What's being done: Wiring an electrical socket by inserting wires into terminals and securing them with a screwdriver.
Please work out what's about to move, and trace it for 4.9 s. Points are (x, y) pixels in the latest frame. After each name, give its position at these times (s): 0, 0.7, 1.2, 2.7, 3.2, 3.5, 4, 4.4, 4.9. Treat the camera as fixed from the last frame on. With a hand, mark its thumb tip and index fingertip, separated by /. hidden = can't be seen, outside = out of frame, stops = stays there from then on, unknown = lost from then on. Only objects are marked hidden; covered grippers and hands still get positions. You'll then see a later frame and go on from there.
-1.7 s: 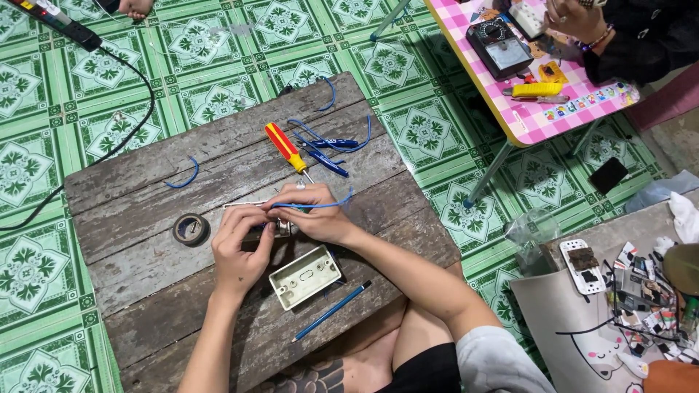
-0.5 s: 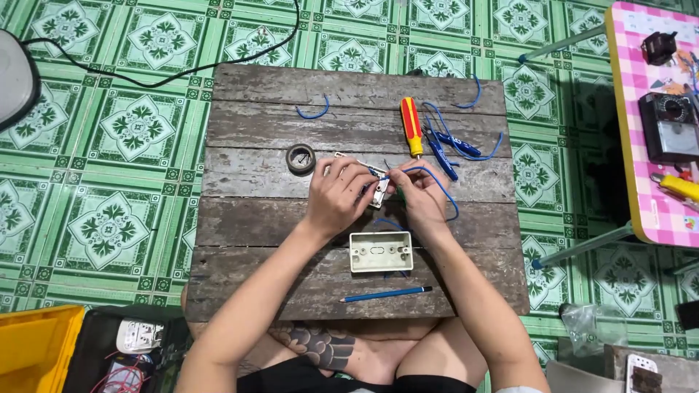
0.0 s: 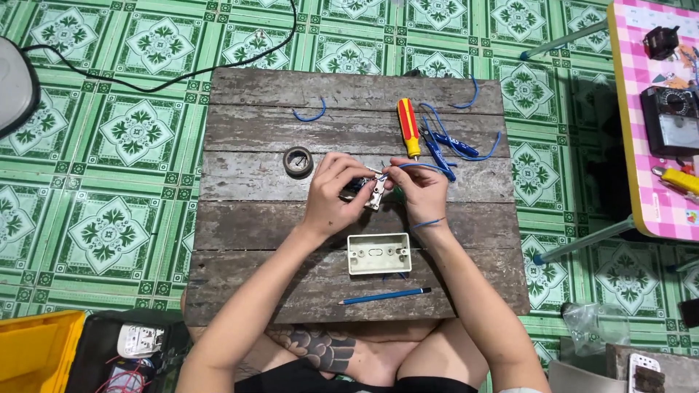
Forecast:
left hand: (373, 179)/(373, 177) (372, 183)/(370, 188) (375, 185)/(371, 187) (371, 184)/(368, 190) (376, 189)/(370, 190) (376, 189)/(370, 189) (374, 188)/(367, 182) (369, 184)/(368, 184) (369, 180)/(362, 174)
right hand: (390, 170)/(392, 161) (389, 176)/(388, 163) (388, 177)/(390, 170) (386, 184)/(388, 174) (385, 183)/(391, 177) (385, 178)/(391, 170) (385, 174)/(392, 165) (385, 175)/(392, 168) (408, 157)/(411, 149)

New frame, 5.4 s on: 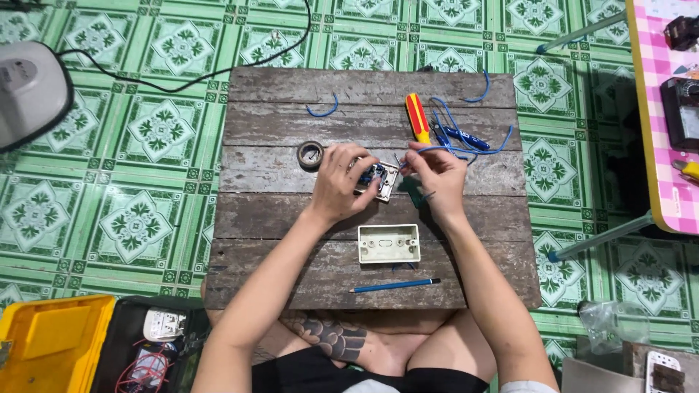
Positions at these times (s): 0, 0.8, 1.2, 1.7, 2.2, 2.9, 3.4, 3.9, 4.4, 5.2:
long blue wire: (459, 151) (450, 179) (455, 187) (436, 181) (446, 183) (429, 167) (447, 156) (444, 168) (453, 154) (441, 173)
left hand: (381, 176)/(378, 158) (381, 186)/(377, 181) (380, 182)/(375, 176) (372, 169)/(366, 166) (378, 180)/(374, 173) (369, 171)/(363, 170) (374, 174)/(376, 171) (380, 179)/(376, 177) (383, 180)/(379, 179) (384, 177)/(379, 173)
right hand: (408, 153)/(410, 143) (388, 191)/(397, 184) (396, 196)/(397, 197) (386, 184)/(386, 171) (387, 186)/(388, 179) (405, 178)/(395, 168) (383, 182)/(390, 171) (384, 180)/(389, 170) (385, 179)/(390, 176) (383, 173)/(386, 158)

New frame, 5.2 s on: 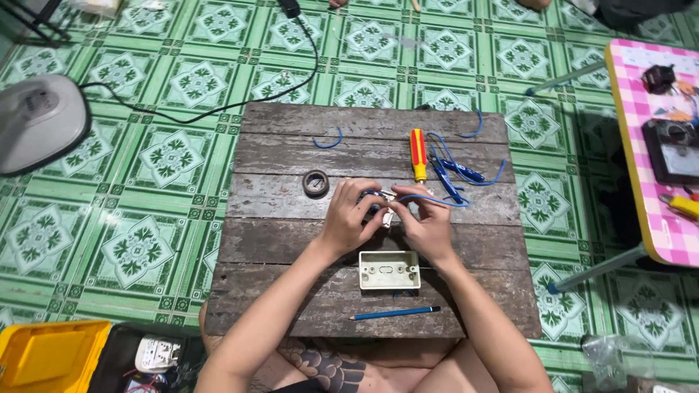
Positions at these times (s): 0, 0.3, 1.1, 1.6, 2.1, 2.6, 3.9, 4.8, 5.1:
long blue wire: (442, 202) (443, 195) (454, 175) (469, 153) (455, 160) stops
small green screwdriver: (411, 218) (411, 218) (411, 218) (411, 218) (411, 218) (417, 199) (409, 205) stops
left hand: (388, 206)/(383, 202) (385, 206)/(381, 203) (384, 215)/(382, 180) (381, 215)/(382, 179) (380, 216)/(381, 181) (385, 224)/(382, 183) (386, 226)/(383, 193) stops
right hand: (387, 202)/(390, 188) (390, 205)/(395, 189) (412, 187)/(419, 165) (446, 185)/(442, 178) (419, 195)/(424, 198) (408, 197)/(409, 194) (399, 198)/(402, 199) stops

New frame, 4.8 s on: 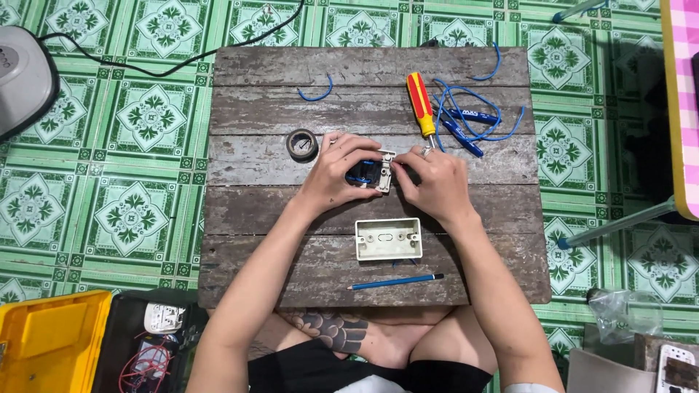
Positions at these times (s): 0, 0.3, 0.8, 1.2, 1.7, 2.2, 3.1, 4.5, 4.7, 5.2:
small green screwdriver: (406, 169) (405, 167) (405, 172) (404, 172) (401, 173) (398, 169) (402, 168) (397, 165) (401, 164) (443, 148)
left hand: (385, 190)/(381, 159) (383, 192)/(382, 156) (383, 202)/(386, 158) (384, 205)/(385, 158) (383, 205)/(386, 155) (383, 203)/(385, 151) (382, 188)/(387, 153) (382, 187)/(387, 150) (385, 187)/(392, 149) (388, 181)/(390, 136)
right hand: (399, 163)/(400, 166) (397, 165)/(401, 164) (398, 168)/(399, 166) (399, 170)/(399, 167) (396, 169)/(396, 171) (394, 163)/(397, 165) (403, 170)/(401, 171) (397, 161)/(399, 168) (400, 163)/(403, 166) (424, 147)/(432, 120)

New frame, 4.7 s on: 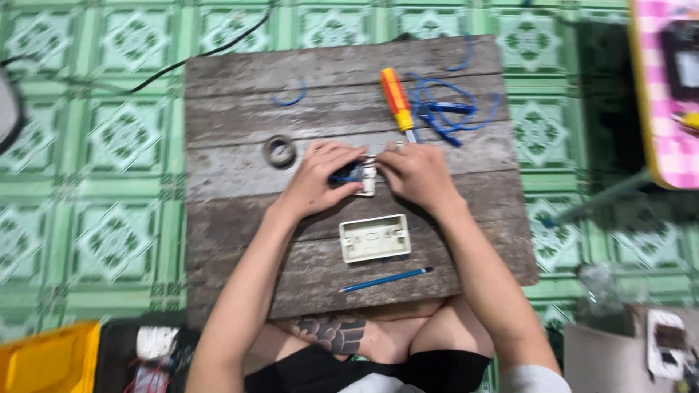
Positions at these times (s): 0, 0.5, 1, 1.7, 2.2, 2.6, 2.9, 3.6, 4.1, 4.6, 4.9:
small green screwdriver: (378, 163) (414, 143) (372, 156) (363, 161) stops
right hand: (378, 161)/(381, 164) (400, 143)/(405, 116) (369, 151)/(372, 129) (360, 164)/(353, 150) (359, 158)/(355, 151) (360, 157)/(357, 154) (359, 156)/(357, 152) (357, 156)/(357, 153) (359, 156)/(359, 151) (362, 156)/(361, 152) (357, 157)/(355, 152)

